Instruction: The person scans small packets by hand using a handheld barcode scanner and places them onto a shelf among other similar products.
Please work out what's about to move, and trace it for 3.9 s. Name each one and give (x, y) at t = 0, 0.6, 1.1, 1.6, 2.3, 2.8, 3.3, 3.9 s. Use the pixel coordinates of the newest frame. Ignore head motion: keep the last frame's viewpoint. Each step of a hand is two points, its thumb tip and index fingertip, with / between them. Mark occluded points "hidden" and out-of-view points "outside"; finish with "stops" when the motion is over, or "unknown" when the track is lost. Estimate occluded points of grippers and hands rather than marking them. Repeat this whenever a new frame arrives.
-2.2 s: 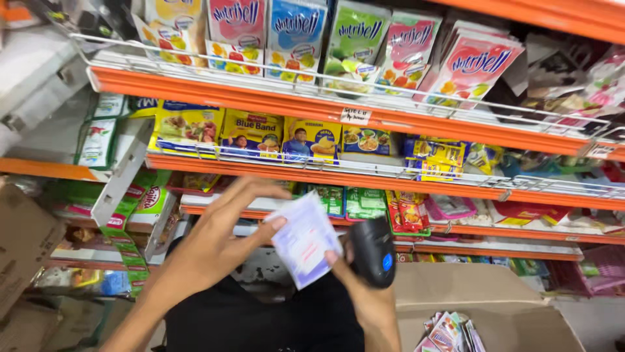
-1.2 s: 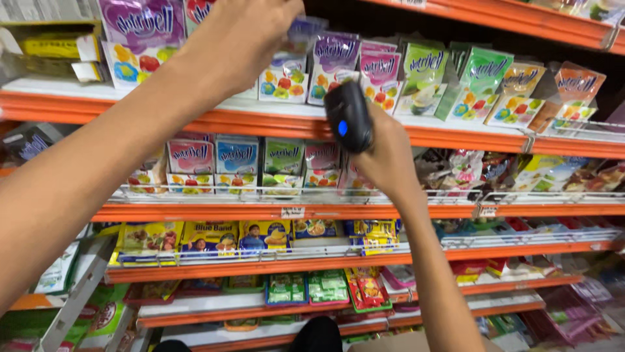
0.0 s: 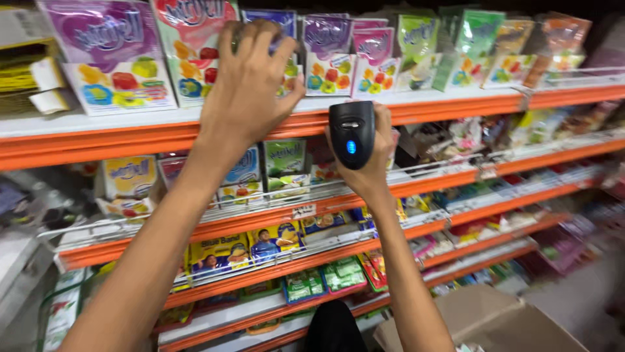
black handheld barcode scanner: (352, 134) (384, 325) outside outside outside outside outside outside
left hand: (300, 79)/(289, 52) (346, 182)/(344, 166) outside (480, 342)/(493, 327) outside outside outside outside
right hand: (330, 129)/(343, 118) (364, 341)/(369, 311) outside outside outside outside outside outside

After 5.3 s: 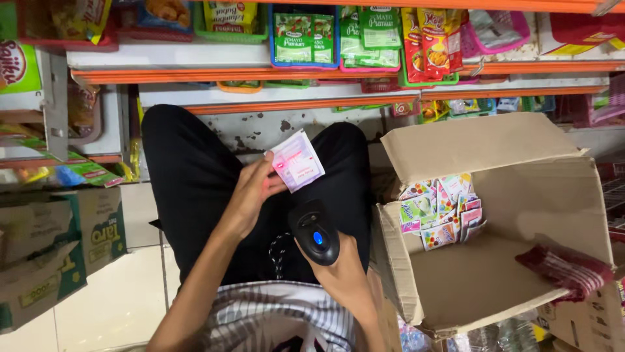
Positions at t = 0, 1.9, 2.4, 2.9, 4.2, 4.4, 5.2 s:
black handheld barcode scanner: (314, 233) (361, 223) (365, 183) (502, 135) hidden hidden hidden
purple Nutrijell packet: (297, 160) (278, 180) (276, 186) (401, 51) hidden hidden hidden
left hand: (268, 154)/(290, 159) (272, 179)/(272, 171) (245, 177)/(263, 145) (285, 13)/outside unknown
right hand: (299, 241)/(309, 244) (330, 223)/(335, 230) (296, 184)/(306, 168) (387, 117)/(437, 118) unknown

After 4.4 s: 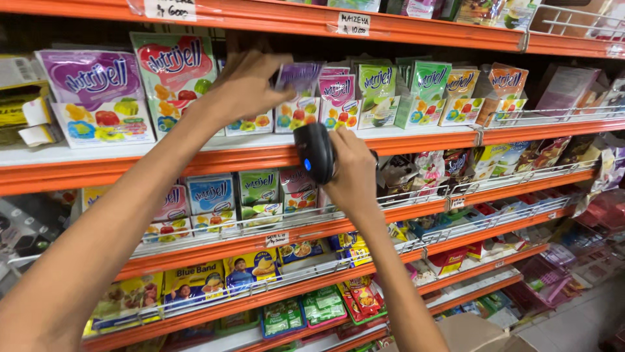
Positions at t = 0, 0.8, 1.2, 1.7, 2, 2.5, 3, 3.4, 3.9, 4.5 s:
black handheld barcode scanner: (314, 153) (323, 166) (324, 159) outside outside outside outside outside outside outside
left hand: (298, 90)/(287, 58) (308, 118)/(318, 96) (308, 113)/(315, 90) (384, 323)/(391, 309) outside outside outside outside outside outside
right hand: (316, 166)/(324, 139) (316, 169)/(319, 145) (318, 172)/(321, 152) outside/(435, 351) outside outside outside outside outside outside

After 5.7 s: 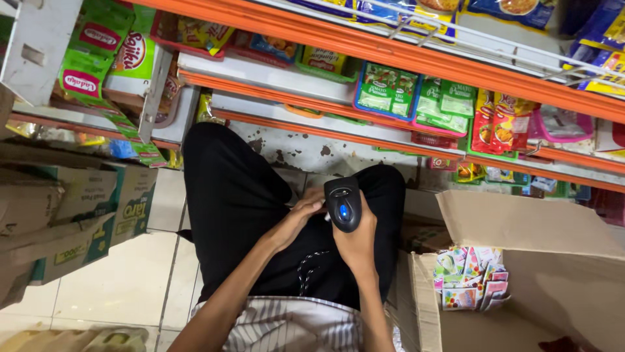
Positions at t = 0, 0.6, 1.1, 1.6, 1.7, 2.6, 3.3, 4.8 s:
black handheld barcode scanner: (343, 203) (356, 232) (364, 230) (391, 224) (383, 226) (348, 269) (380, 274) (403, 264)
pink Nutrijell packet: hidden (322, 196) (314, 184) (324, 209) (334, 221) (332, 205) (313, 200) (351, 262)
left hand: (317, 202)/(331, 192) (305, 191)/(313, 187) (298, 184)/(304, 169) (313, 217)/(310, 220) (313, 222)/(313, 225) (317, 212)/(325, 187) (308, 199)/(315, 179) (352, 228)/(341, 231)
right hand: (336, 207)/(340, 195) (340, 235)/(342, 229) (351, 245)/(357, 229) (368, 231)/(372, 209) (359, 232)/(367, 207) (349, 278)/(349, 267) (370, 277)/(378, 266) (365, 264)/(370, 255)

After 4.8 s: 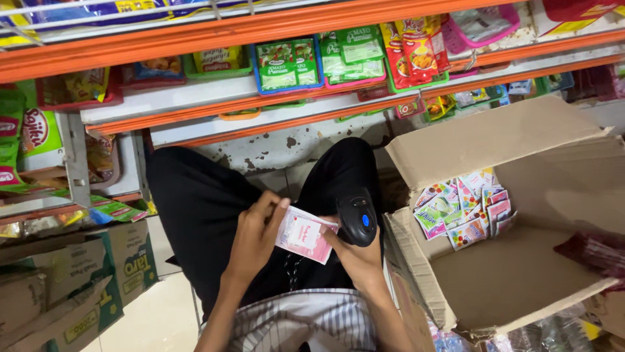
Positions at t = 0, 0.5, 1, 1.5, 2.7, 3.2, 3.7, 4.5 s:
black handheld barcode scanner: (356, 217) (365, 215) (377, 223) (409, 234) hidden hidden hidden outside
pink Nutrijell packet: (307, 234) (306, 228) (311, 234) (238, 268) hidden hidden hidden outside
left hand: (287, 202)/(281, 208) (285, 203)/(282, 213) (288, 204)/(287, 215) (218, 228)/(228, 225) unknown
right hand: (320, 230)/(322, 221) (326, 226)/(337, 221) (333, 238)/(355, 233) (357, 250)/(359, 232) unknown

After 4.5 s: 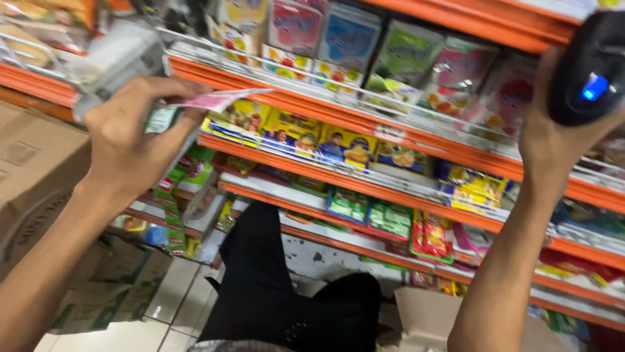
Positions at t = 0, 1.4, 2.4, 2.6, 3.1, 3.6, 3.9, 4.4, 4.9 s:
black handheld barcode scanner: (588, 70) (287, 119) (366, 263) (406, 330) outside outside outside outside outside
pink Nutrijell packet: (220, 98) (298, 37) (305, 23) hidden hidden hidden hidden hidden hidden
green Nutrijell packet: outside outside outside outside outside outside (440, 348) outside (359, 323)
left hand: (205, 104)/(191, 93) (289, 53)/(296, 35) (338, 239)/(349, 223) (360, 330)/(382, 313) outside (430, 348)/(437, 343) (415, 349)/(420, 343) (453, 350)/(458, 336) (357, 297)/(360, 288)
right hand: (541, 78)/(621, 59) (308, 130)/(309, 99) (346, 258)/(362, 247) (386, 321)/(395, 316) outside outside outside outside (360, 351)/(364, 349)

